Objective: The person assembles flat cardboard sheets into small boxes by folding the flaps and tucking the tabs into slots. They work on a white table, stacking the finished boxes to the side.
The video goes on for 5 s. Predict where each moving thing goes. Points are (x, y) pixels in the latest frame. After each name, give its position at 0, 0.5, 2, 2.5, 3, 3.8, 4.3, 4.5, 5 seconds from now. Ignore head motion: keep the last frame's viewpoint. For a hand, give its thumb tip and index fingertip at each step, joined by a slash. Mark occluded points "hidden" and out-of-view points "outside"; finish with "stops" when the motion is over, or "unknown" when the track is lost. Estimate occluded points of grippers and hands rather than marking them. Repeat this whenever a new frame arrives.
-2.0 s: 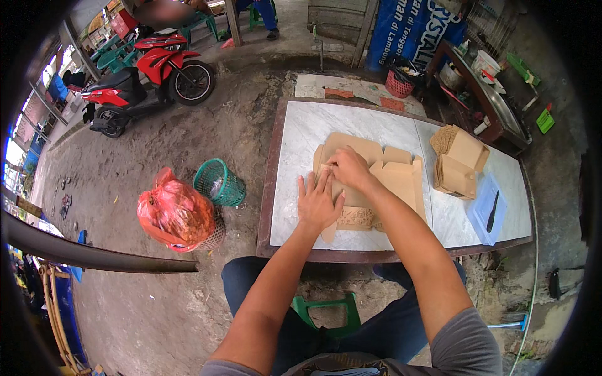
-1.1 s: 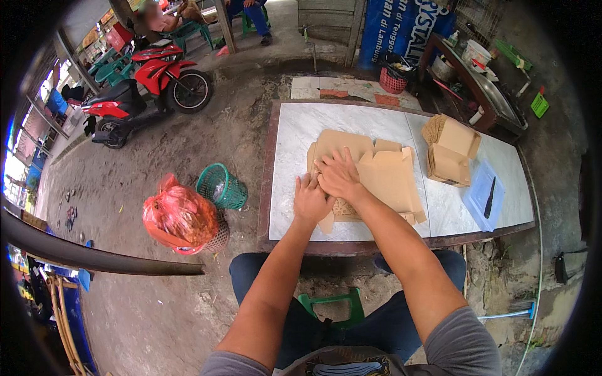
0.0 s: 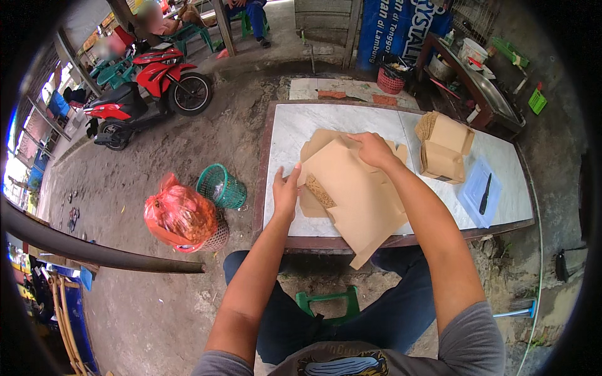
brown printed cardboard box blank: (352, 196) (333, 193) (322, 191) (321, 192) (323, 191) (323, 188) (324, 189) (323, 189) (340, 195)
left hand: (300, 166)/(280, 168) (339, 160)/(331, 151) (360, 189)/(354, 169) (358, 190)/(358, 172) (361, 190)/(360, 171) (358, 189)/(359, 170) (360, 188)/(363, 174) (361, 186)/(362, 172) (350, 173)/(344, 162)
right hand: (363, 150)/(348, 136) (384, 192)/(382, 182) (371, 172)/(367, 168) (377, 182)/(366, 172) (382, 183)/(374, 171) (380, 174)/(382, 179) (364, 219)/(375, 211) (369, 209)/(375, 204) (391, 180)/(392, 181)

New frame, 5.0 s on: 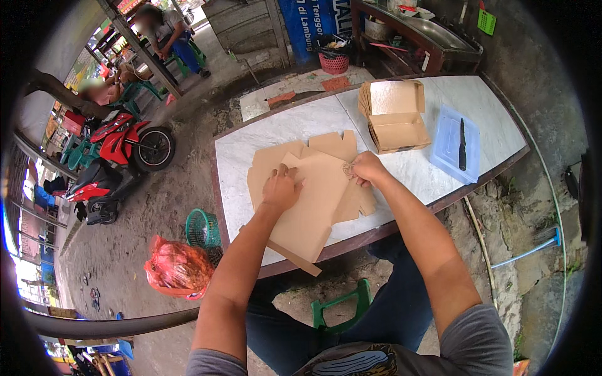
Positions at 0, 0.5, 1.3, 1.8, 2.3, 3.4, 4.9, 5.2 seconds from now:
brown printed cardboard box blank: (303, 207) (308, 205) (311, 213) (318, 215) (314, 215) (320, 221) stops
left hand: (304, 182)/(295, 172) (307, 176)/(294, 172) (288, 174)/(290, 157) (288, 184)/(284, 176) (288, 182)/(289, 179) (305, 200)/(305, 180) (286, 183)/(282, 185) (277, 190)/(274, 178)
right hand: (350, 171)/(352, 171) (350, 167)/(355, 159) (336, 173)/(336, 161) (333, 174)/(336, 166) (333, 172)/(333, 171) (310, 192)/(312, 178) (339, 174)/(346, 169) (329, 186)/(325, 160)

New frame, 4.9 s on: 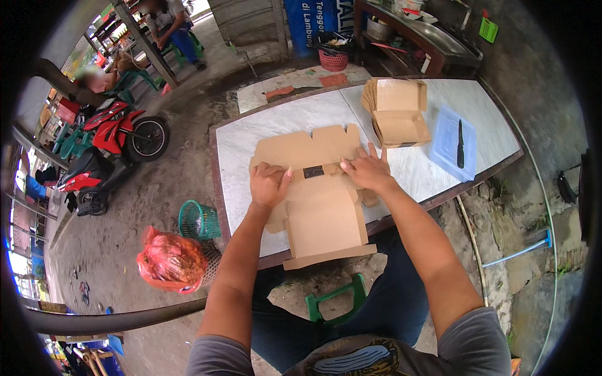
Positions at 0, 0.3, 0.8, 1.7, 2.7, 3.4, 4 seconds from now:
brown printed cardboard box blank: (320, 211) (319, 212) (321, 213) (311, 197) (309, 194) (310, 180) (307, 180)
left hand: (289, 173)/(285, 175) (280, 180)/(276, 168) (287, 192)/(285, 184) (317, 213)/(303, 193) (342, 204)/(318, 187) (290, 211)/(274, 203) (286, 205)/(283, 198)
right hand: (343, 166)/(349, 162) (332, 177)/(329, 152) (337, 178)/(335, 172) (338, 169)/(335, 160) (344, 173)/(341, 163) (349, 179)/(351, 169) (348, 183)/(347, 172)

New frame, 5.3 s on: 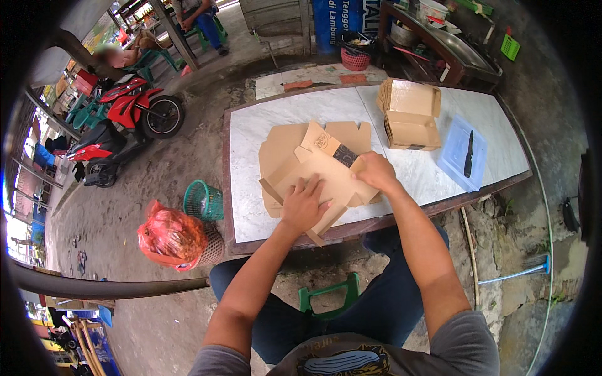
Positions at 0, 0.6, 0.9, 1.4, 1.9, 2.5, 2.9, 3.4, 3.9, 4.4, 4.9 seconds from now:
brown printed cardboard box blank: (318, 177) (318, 177) (316, 175) (313, 178) (310, 182) (303, 191) (303, 194) (298, 196) (296, 197) (304, 208) (321, 215)
left hand: (329, 203)/(322, 183) (334, 201)/(322, 179) (331, 204)/(316, 182) (330, 205)/(316, 184) (328, 206)/(316, 185) (322, 209)/(319, 194) (322, 211)/(321, 189) (303, 210)/(309, 196) (306, 210)/(304, 196) (249, 182)/(242, 170) (298, 202)/(296, 192)
right hand: (353, 179)/(361, 163) (348, 178)/(359, 160) (341, 171)/(347, 159) (341, 179)/(335, 172) (334, 172)/(332, 183) (303, 186)/(312, 182) (324, 194)/(331, 193) (323, 195)/(318, 204) (324, 195)/(319, 202) (329, 188)/(334, 191) (341, 192)/(340, 187)

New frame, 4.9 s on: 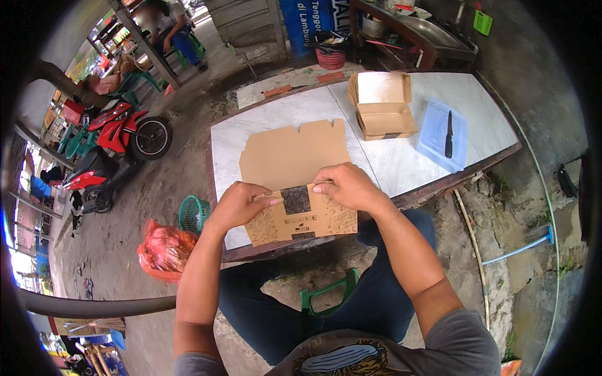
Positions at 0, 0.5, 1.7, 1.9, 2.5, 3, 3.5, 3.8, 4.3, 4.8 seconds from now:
brown printed cardboard box blank: (300, 213) (293, 207) (291, 209) (293, 218) (278, 217) (281, 204) (295, 212) (299, 227) (299, 233) (302, 232)
left hand: (276, 204)/(274, 195) (268, 200)/(265, 195) (253, 200)/(256, 200) (253, 204)/(263, 207) (275, 176)/(291, 179) (255, 190)/(270, 192) (265, 208)/(273, 207) (267, 207)/(273, 217) (267, 211)/(262, 221) (281, 221)/(271, 221)
right hand: (316, 189)/(316, 185) (325, 189)/(326, 177) (334, 181)/(325, 169) (321, 182)/(315, 158) (318, 172)/(317, 155) (323, 170)/(328, 144) (337, 182)/(327, 168) (330, 186)/(326, 183) (324, 201)/(326, 198) (322, 197)/(327, 197)

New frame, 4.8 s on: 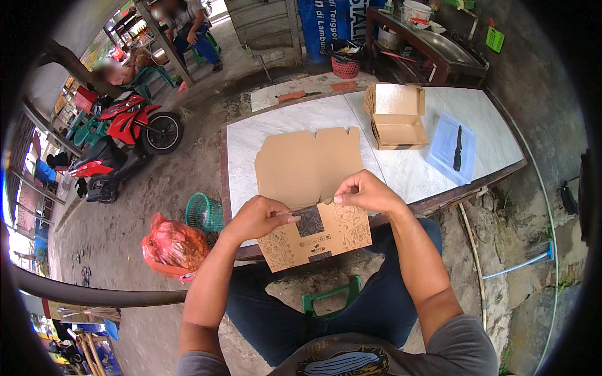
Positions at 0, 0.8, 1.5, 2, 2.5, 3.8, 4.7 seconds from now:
brown printed cardboard box blank: (314, 233) (313, 239) (319, 232) (319, 229) (313, 223) (307, 182) (305, 207)
left hand: (295, 221)/(284, 221) (315, 222)/(301, 221) (299, 219)/(282, 223) (285, 221)/(278, 220) (274, 200)/(272, 211) (288, 192)/(276, 188) (279, 174)/(285, 163)
right hand: (336, 200)/(341, 201) (331, 212)/(338, 209) (341, 199)/(347, 199) (340, 197)/(346, 197) (338, 189)/(346, 194) (341, 178)/(339, 158) (322, 172)/(325, 159)

